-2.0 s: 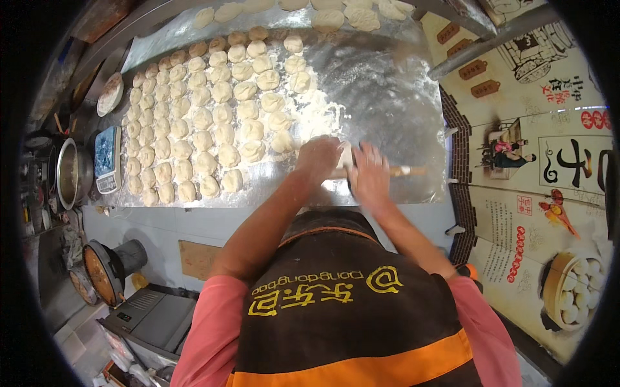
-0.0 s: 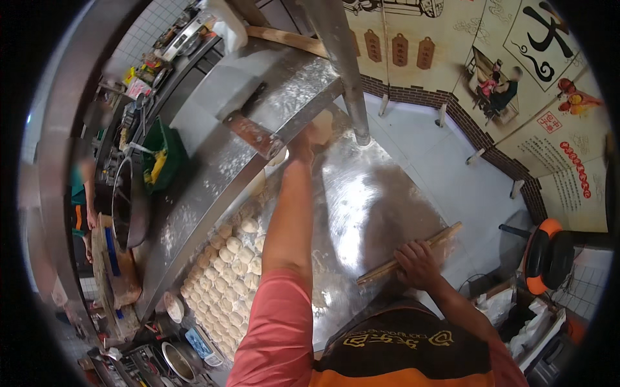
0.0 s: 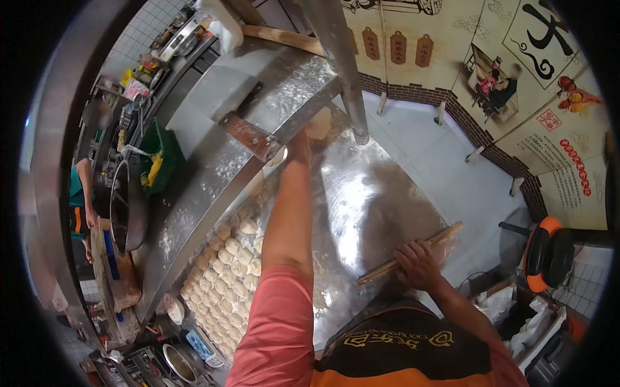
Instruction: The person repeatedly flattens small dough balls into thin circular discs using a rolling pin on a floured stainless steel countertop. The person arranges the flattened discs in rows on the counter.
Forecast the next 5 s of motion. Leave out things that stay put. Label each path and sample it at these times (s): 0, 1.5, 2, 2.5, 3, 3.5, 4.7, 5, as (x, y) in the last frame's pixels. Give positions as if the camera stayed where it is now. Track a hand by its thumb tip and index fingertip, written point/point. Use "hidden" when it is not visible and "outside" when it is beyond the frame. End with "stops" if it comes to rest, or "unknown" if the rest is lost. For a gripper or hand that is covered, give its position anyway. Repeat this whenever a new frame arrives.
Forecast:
wooden rolling pin: (411, 253) (395, 257) (398, 260) (401, 258) (398, 259) (376, 264) (364, 243) (372, 253)
piece of pale dough: hidden (290, 288) (313, 290) hidden hidden hidden hidden hidden
left hand: (307, 119)/(302, 112) (301, 291)/(288, 288) (320, 294)/(304, 289) (330, 282)/(321, 271) (337, 275)/(327, 265) (341, 264)/(322, 250) (338, 257)/(334, 255) (338, 250)/(331, 245)
right hand: (402, 269)/(400, 254) (387, 272)/(381, 258) (392, 273)/(384, 260) (397, 269)/(390, 253) (395, 266)/(391, 251) (377, 273)/(363, 266) (335, 250)/(330, 233) (357, 265)/(350, 248)

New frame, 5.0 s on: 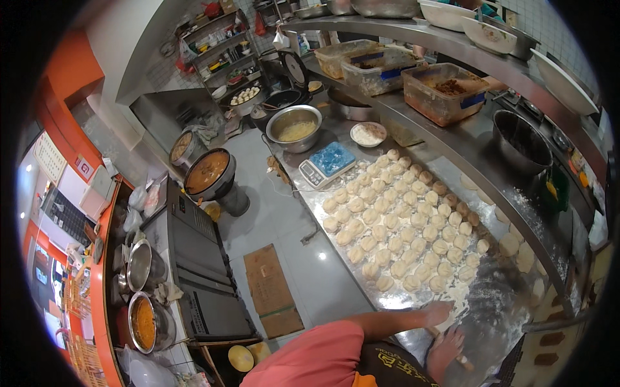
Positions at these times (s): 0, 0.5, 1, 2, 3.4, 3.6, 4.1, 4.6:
wooden rolling pin: (449, 347) (445, 348) (439, 353) (436, 353) (453, 340) (438, 354) (443, 353) (463, 364)
piece of pale dough: hidden (446, 316) (438, 322) (440, 321) (444, 317) (436, 319) (435, 319) (517, 291)
left hand: (445, 317)/(447, 310) (433, 331)/(432, 313) (435, 313)/(439, 311) (441, 312)/(441, 313) (441, 316)/(440, 311) (432, 308)/(436, 308) (434, 319)/(435, 308) (518, 287)/(520, 282)
right hand: (441, 337)/(453, 329) (433, 340)/(447, 333) (426, 345)/(442, 338) (426, 347)/(443, 339) (450, 319)/(463, 313) (425, 348)/(441, 341) (432, 352)/(438, 345) (452, 366)/(470, 360)

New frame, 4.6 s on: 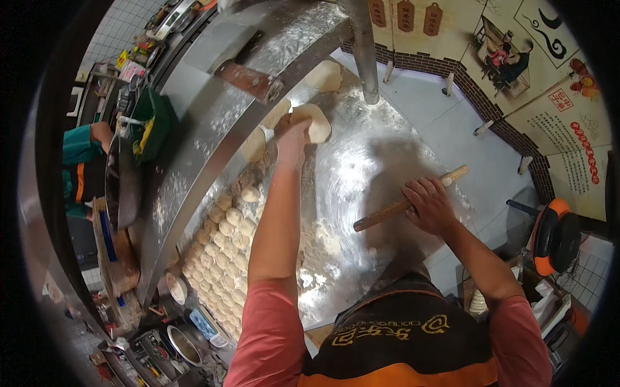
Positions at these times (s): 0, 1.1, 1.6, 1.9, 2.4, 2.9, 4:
wooden rolling pin: (411, 198) (414, 192) (415, 191) (416, 189) (420, 189) (419, 189) (414, 190)
piece of pale dough: (311, 123) (319, 80) stops
flat dough disc: (253, 145) (254, 145) (254, 146) (249, 156) (237, 167) (221, 182) (221, 182)
flat dough disc: (275, 113) (275, 113) (275, 113) (275, 113) (275, 113) (275, 113) (288, 118)
left hand: (308, 117)/(302, 112) (245, 139)/(237, 137) (254, 140)/(246, 146) (240, 140)/(240, 139) (179, 170)/(182, 170) (253, 126)/(247, 122) (283, 106)/(280, 109)
right hand: (410, 212)/(407, 189) (418, 200)/(416, 177) (423, 197)/(418, 174) stops

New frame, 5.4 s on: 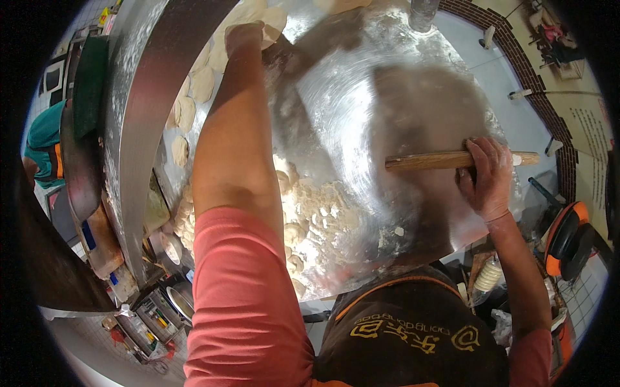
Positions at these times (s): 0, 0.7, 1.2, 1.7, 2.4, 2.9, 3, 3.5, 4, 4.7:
wooden rolling pin: (462, 160) (465, 157) (470, 157) (472, 153) (461, 177) (458, 187) (461, 187) (461, 186) (455, 199) (428, 209)
flat dough disc: (268, 24) (252, 64) (186, 133) (179, 154) stops
piece of pale dough: (281, 180) (281, 180) (281, 180) (281, 180) (321, 202) (324, 204) (316, 214) hidden hidden (379, 194)
left hand: (261, 26)/(249, 32) (249, 76)/(241, 61) (175, 137)/(177, 138) (230, 147)/(225, 139) (326, 206)/(311, 195) (336, 211)/(311, 208) (329, 217)/(307, 216) (344, 202)/(337, 196) (364, 198)/(335, 182) (370, 195)/(362, 183)
right hand: (469, 168)/(472, 143) (472, 169)/(473, 140) (476, 166)/(479, 138) (474, 164)/(475, 137) (461, 189)/(461, 165) (459, 196)/(458, 178) (459, 196)/(459, 179) (462, 198)/(461, 175) (454, 213)/(453, 191) (415, 217)/(404, 196)

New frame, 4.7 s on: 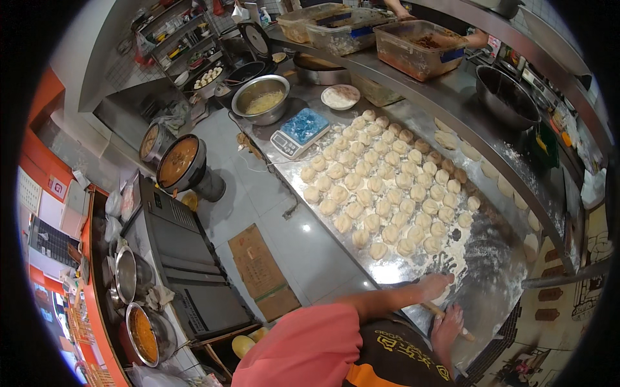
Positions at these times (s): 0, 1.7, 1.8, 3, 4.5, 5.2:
wooden rolling pin: (449, 321) (453, 309) (453, 307) (446, 316) (447, 314) (463, 331)
piece of pale dough: (445, 291) hidden hidden (446, 291) (460, 299) (541, 257)
left hand: (443, 286)/(448, 279) (447, 302)/(443, 292) (447, 303)/(441, 292) (448, 284)/(443, 282) (434, 293)/(433, 283) (524, 239)/(523, 234)
right hand: (440, 317)/(450, 306) (455, 294)/(466, 287) (456, 292)/(466, 285) (439, 311)/(453, 303) (433, 313)/(441, 301) (454, 333)/(469, 326)

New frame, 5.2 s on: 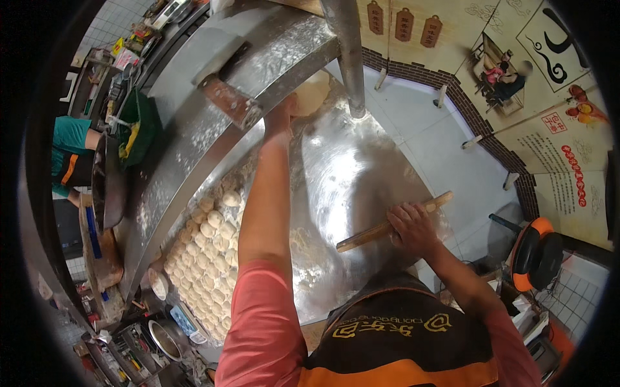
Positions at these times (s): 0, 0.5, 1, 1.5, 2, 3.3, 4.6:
wooden rolling pin: (395, 222) (398, 220) (398, 220) (400, 217) (398, 213) (397, 220) (373, 246)
piece of pale dough: (231, 198) (231, 198) (231, 198) (231, 198) (257, 206) hidden (341, 256)
left hand: (295, 98)/(291, 94) (294, 95)/(287, 96) (300, 89)/(293, 92) (259, 157)/(248, 153) (267, 210)/(255, 197) (319, 248)/(306, 237) (335, 244)/(332, 240)
right hand: (394, 234)/(391, 215) (397, 232)/(393, 211) (399, 231)/(395, 210) (403, 227)/(398, 206) (401, 220)/(398, 205) (398, 231)/(393, 214) (365, 252)/(359, 238)

